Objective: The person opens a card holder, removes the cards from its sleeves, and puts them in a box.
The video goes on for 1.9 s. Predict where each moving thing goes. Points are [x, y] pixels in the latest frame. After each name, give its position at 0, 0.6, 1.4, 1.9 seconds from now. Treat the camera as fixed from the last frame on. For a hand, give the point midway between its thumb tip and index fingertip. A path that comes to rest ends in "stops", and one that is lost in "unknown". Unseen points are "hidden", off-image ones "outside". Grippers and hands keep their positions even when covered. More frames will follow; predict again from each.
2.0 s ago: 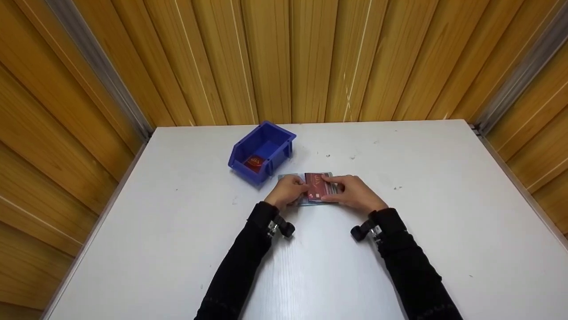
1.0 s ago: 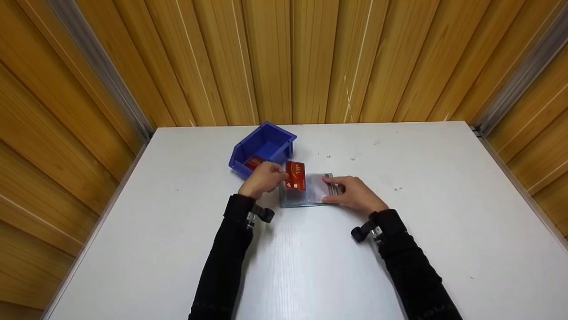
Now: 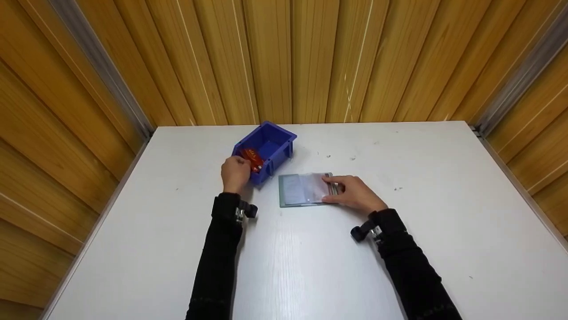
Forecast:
left hand: [253, 166] [260, 171] [258, 170] [264, 157]

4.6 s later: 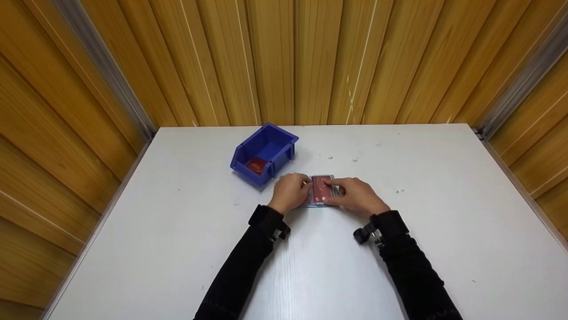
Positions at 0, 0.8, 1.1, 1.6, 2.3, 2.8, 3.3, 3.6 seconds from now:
red VIP card: [322, 189] [322, 189] [322, 189] [323, 190] [322, 190] [317, 188] [297, 176] [273, 147]
left hand: [316, 186] [320, 194] [320, 191] [320, 183] [318, 195] [311, 193] [294, 178] [270, 154]

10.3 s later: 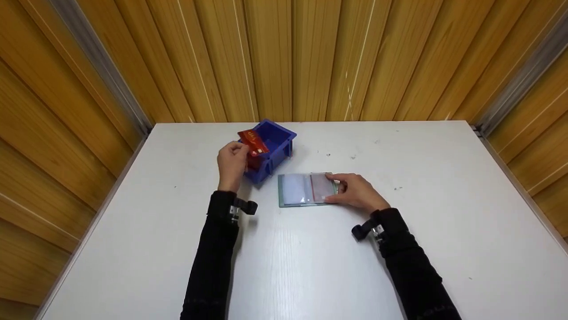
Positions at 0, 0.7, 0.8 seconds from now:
red VIP card: [254, 143] [254, 161] [254, 162]
left hand: [255, 151] [257, 168] [257, 167]

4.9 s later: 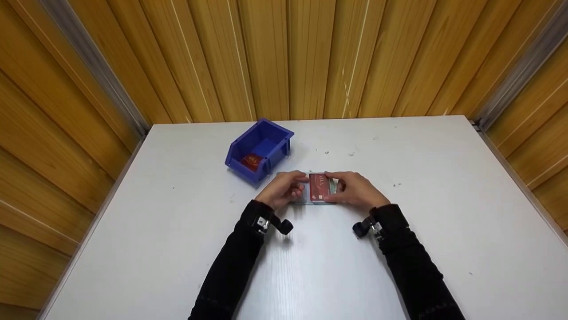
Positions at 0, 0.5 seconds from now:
left hand: [313, 183] [316, 194]

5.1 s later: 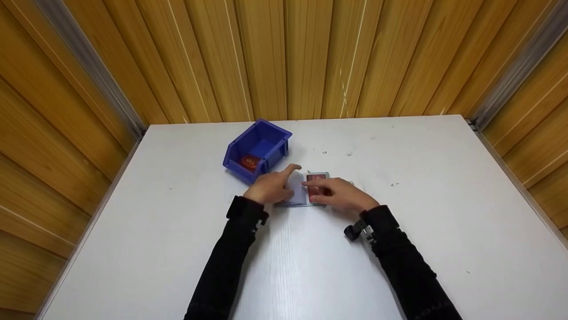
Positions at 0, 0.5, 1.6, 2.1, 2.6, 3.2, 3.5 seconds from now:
red VIP card: [316, 188] [316, 188] [316, 188] [317, 189] [317, 188] [298, 183] hidden
left hand: [302, 183] [293, 193] [313, 182] [312, 194] [313, 195] [294, 185] unknown
right hand: [312, 194] [325, 191] stops

